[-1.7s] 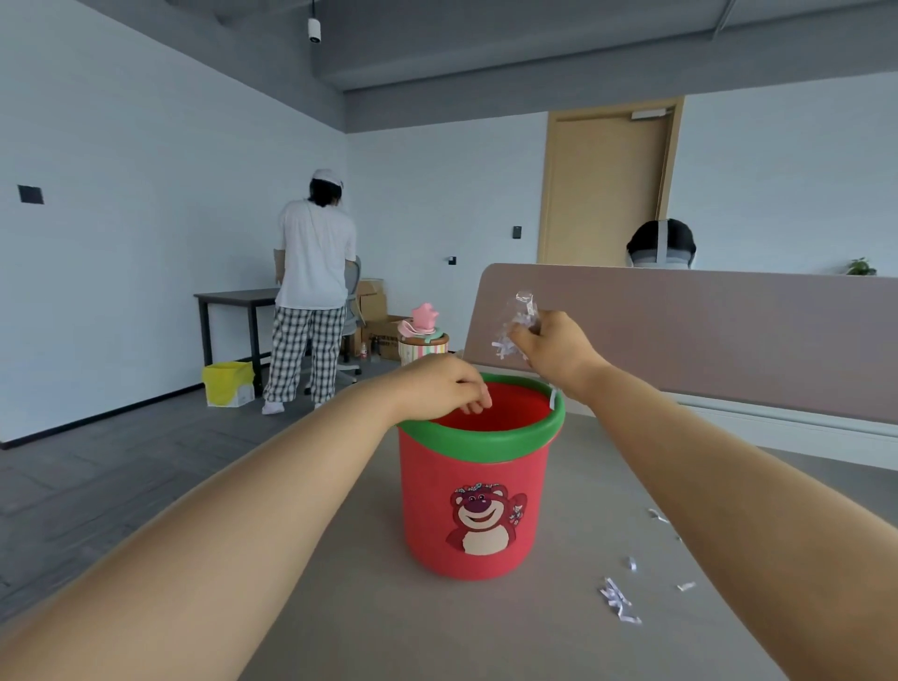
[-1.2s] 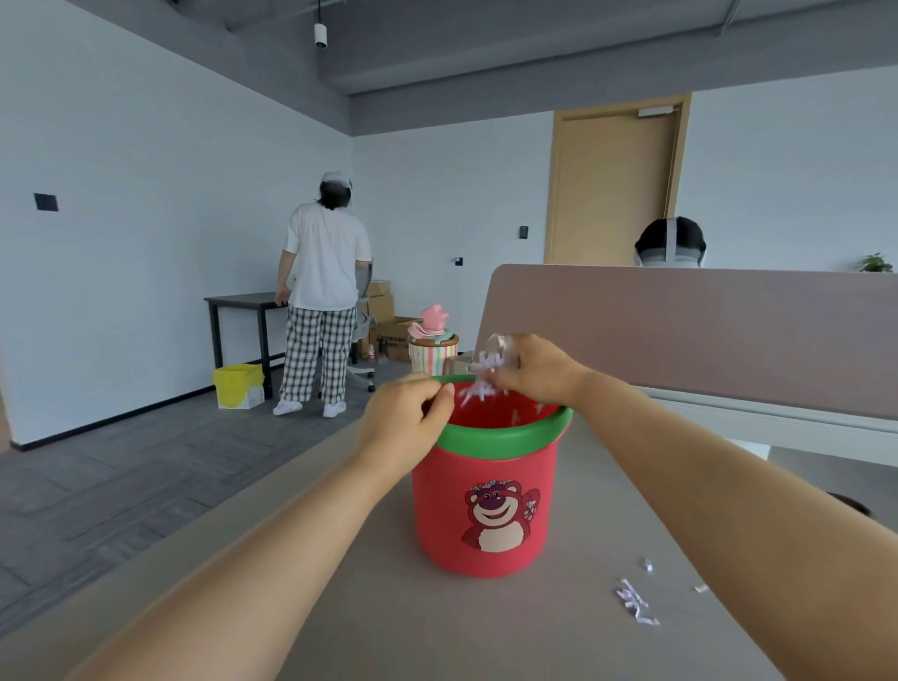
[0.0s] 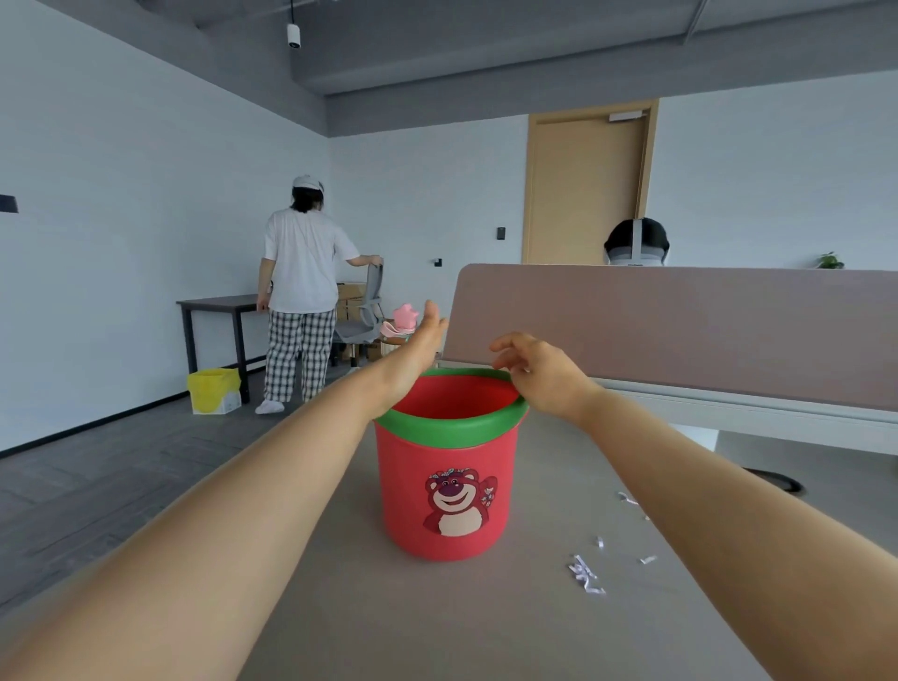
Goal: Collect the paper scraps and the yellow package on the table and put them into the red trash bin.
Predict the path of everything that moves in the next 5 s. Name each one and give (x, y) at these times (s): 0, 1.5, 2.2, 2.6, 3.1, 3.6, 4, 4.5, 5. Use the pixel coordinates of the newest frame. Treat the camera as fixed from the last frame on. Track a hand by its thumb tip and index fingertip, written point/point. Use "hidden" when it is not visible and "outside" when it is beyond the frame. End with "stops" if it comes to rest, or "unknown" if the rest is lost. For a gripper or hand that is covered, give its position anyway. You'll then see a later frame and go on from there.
yellow package: hidden outside outside outside outside outside outside outside (834, 565)
left hand: (432, 304)/(455, 314) (449, 325)/(444, 336) (451, 351)/(440, 351) (405, 282)/(437, 308) (444, 479)/(456, 488) (525, 642)/(497, 578) (686, 628)/(632, 525) (761, 562)/(723, 495) (758, 579)/(748, 544)
right hand: (523, 369)/(492, 351) (517, 411)/(501, 393) (515, 413)/(503, 398) (515, 415)/(502, 401) (544, 475)/(525, 425) (614, 575)/(599, 520) (818, 632)/(818, 574) outside (830, 623)/(812, 561)

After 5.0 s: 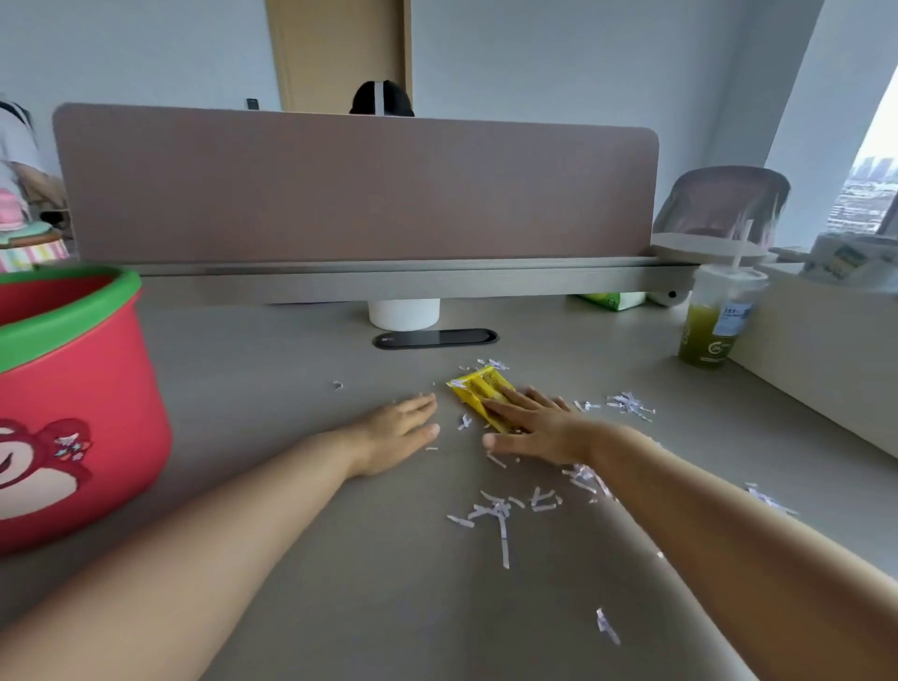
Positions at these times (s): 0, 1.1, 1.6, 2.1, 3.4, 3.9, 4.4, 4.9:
yellow package: (487, 396) (522, 464) (266, 268) outside hidden hidden hidden hidden
white paper scraps: (500, 511) (498, 478) (232, 421) outside hidden hidden hidden hidden
left hand: (437, 427)/(439, 397) (498, 472)/(476, 473) (170, 238)/(142, 284) outside/(17, 284) (10, 220)/(39, 223) (378, 447)/(332, 402) (558, 506)/(508, 443) (656, 572)/(598, 454)
right hand: (482, 444)/(483, 396) (530, 468)/(536, 469) (263, 275)/(283, 301) outside (129, 265)/(105, 247) (578, 418)/(565, 399) (688, 490)/(669, 460) (729, 609)/(737, 488)

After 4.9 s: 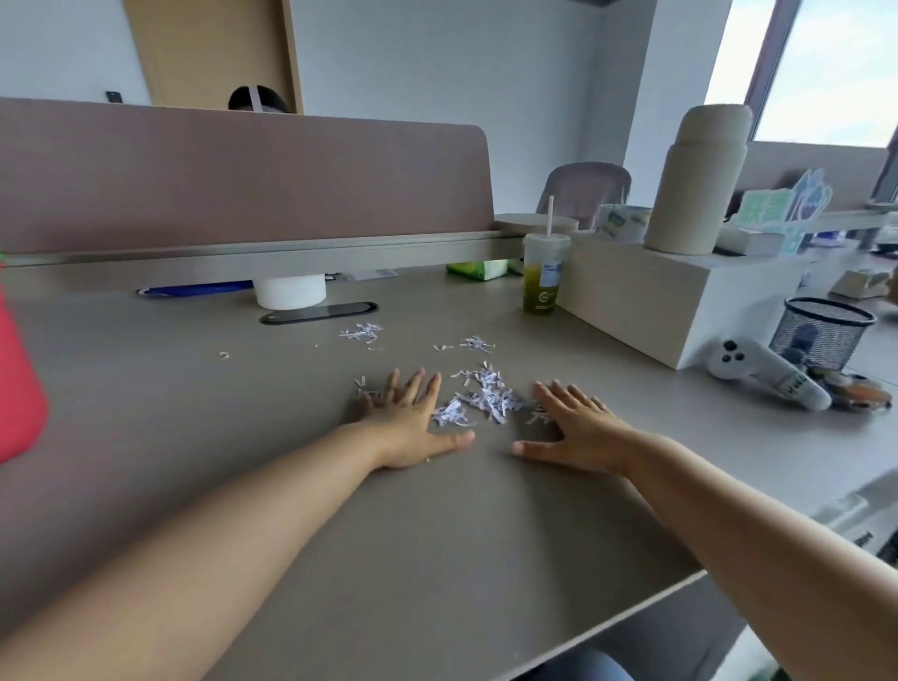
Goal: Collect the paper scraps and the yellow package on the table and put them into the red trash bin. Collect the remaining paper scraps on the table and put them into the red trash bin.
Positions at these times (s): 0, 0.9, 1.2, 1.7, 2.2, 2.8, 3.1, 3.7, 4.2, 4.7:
white paper scraps: (484, 399) (429, 358) (422, 356) (199, 218) outside hidden hidden hidden hidden hidden
left hand: (472, 439)/(439, 371) (408, 345)/(404, 335) (408, 352)/(394, 360) (130, 202)/(105, 240) outside outside outside outside (274, 348)/(241, 317) (389, 352)/(377, 328)
right hand: (513, 448)/(533, 380) (431, 355)/(426, 341) (431, 356)/(439, 358) (181, 195)/(210, 229) outside outside outside outside (414, 334)/(418, 317) (445, 349)/(444, 338)

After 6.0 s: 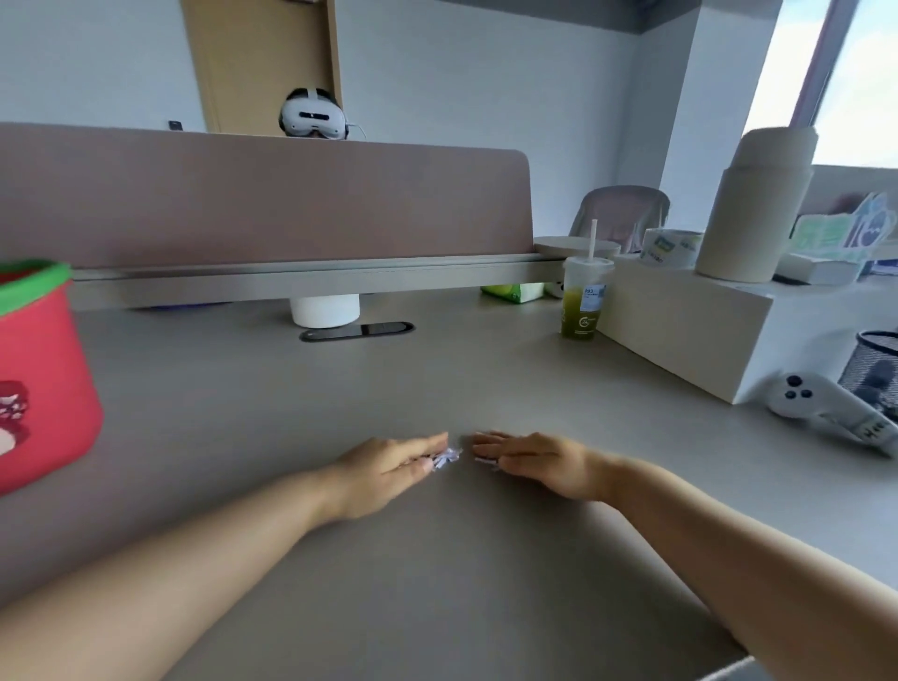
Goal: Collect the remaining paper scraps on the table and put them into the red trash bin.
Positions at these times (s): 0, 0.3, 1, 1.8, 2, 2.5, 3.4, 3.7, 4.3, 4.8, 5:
white paper scraps: (460, 458) (469, 471) (476, 466) (405, 400) (294, 351) outside hidden hidden hidden hidden hidden
small white paper bits: hidden hidden hidden (438, 443) (438, 443) (438, 443) (438, 443) (438, 443) (438, 443) (462, 444) (439, 449)
left hand: (430, 461)/(447, 432) (423, 485)/(405, 426) (464, 469)/(443, 431) (408, 398)/(394, 405) (297, 347)/(279, 355) outside outside outside (393, 428)/(385, 404) (441, 445)/(442, 444) (413, 433)/(415, 436)
right hand: (499, 467)/(476, 448) (530, 466)/(525, 430) (482, 485)/(481, 423) (441, 395)/(452, 402) (337, 334)/(354, 346) outside outside (49, 238)/(42, 247) (453, 394)/(449, 396) (494, 438)/(496, 448) (479, 422)/(471, 424)

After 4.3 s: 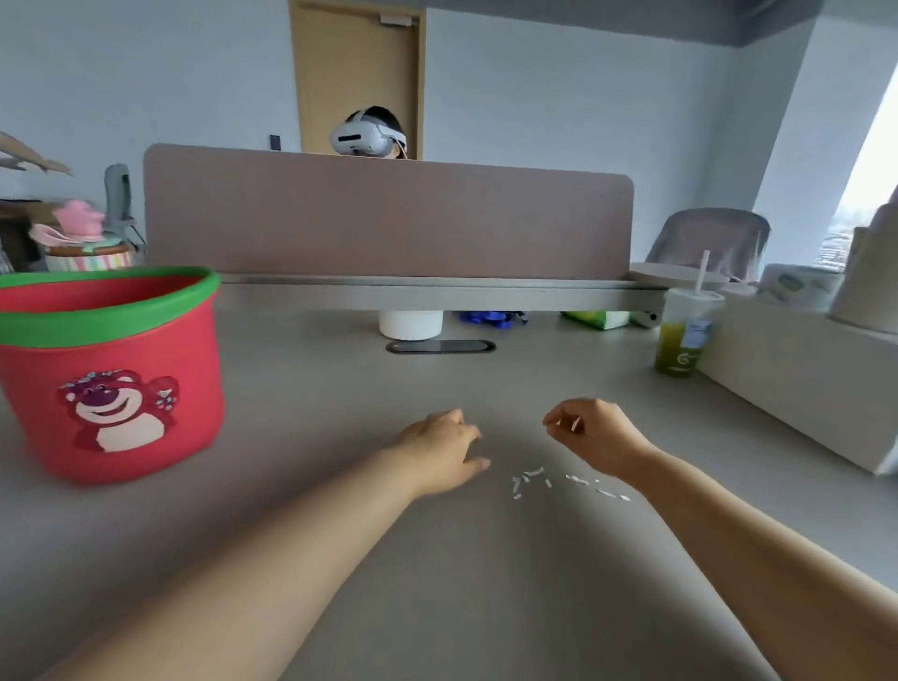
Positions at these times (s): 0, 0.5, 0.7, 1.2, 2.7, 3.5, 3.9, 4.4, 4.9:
small white paper bits: (547, 482) (562, 482) (535, 484) (535, 484) hidden (77, 289) hidden hidden hidden
left hand: (490, 457)/(479, 429) (539, 480)/(538, 479) (511, 464)/(511, 467) (476, 480)/(473, 463) (480, 424)/(474, 426) (39, 273)/(87, 280) (63, 292)/(96, 281) (194, 256)/(190, 260) (472, 482)/(464, 460)
right hand: (551, 427)/(545, 429) (594, 480)/(598, 492) (580, 462)/(571, 463) (569, 456)/(550, 454) (520, 427)/(522, 436) (148, 274)/(135, 269) (179, 267)/(165, 265) (262, 286)/(251, 283) (552, 472)/(540, 471)

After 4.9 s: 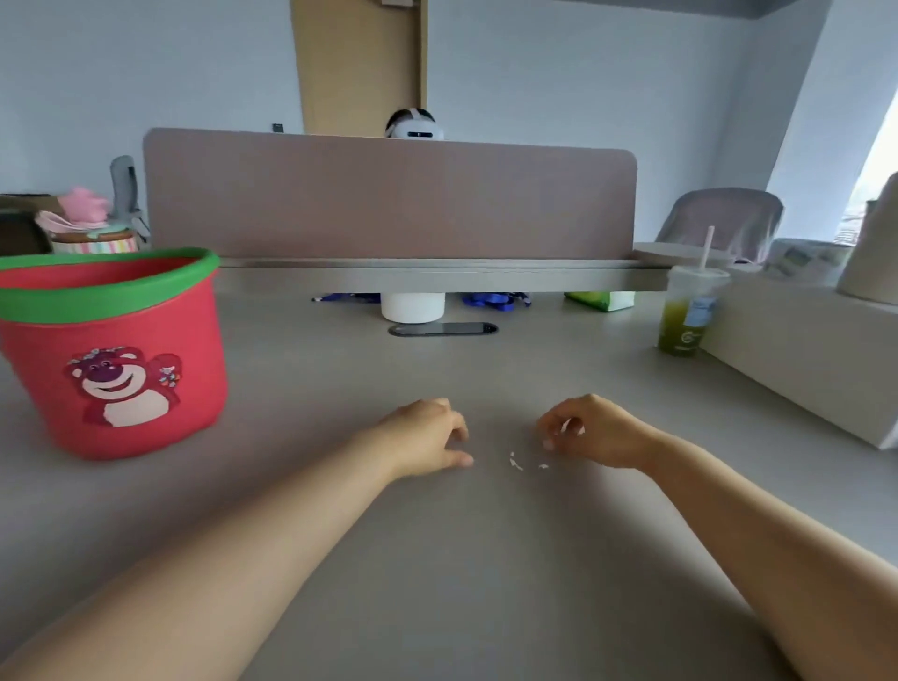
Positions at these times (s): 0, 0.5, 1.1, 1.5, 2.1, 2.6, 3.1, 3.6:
left hand: (471, 457)/(464, 437) (454, 444)/(449, 446) (471, 444)/(466, 447) (470, 442)/(475, 436) (475, 440)/(480, 434) (447, 410)/(452, 404) (70, 216)/(62, 202) (84, 238)/(67, 245)
right hand: (551, 447)/(539, 446) (535, 463)/(535, 463) (510, 472)/(507, 451) (514, 452)/(515, 450) (524, 449)/(517, 439) (503, 415)/(497, 423) (168, 234)/(161, 244) (127, 248)/(143, 257)

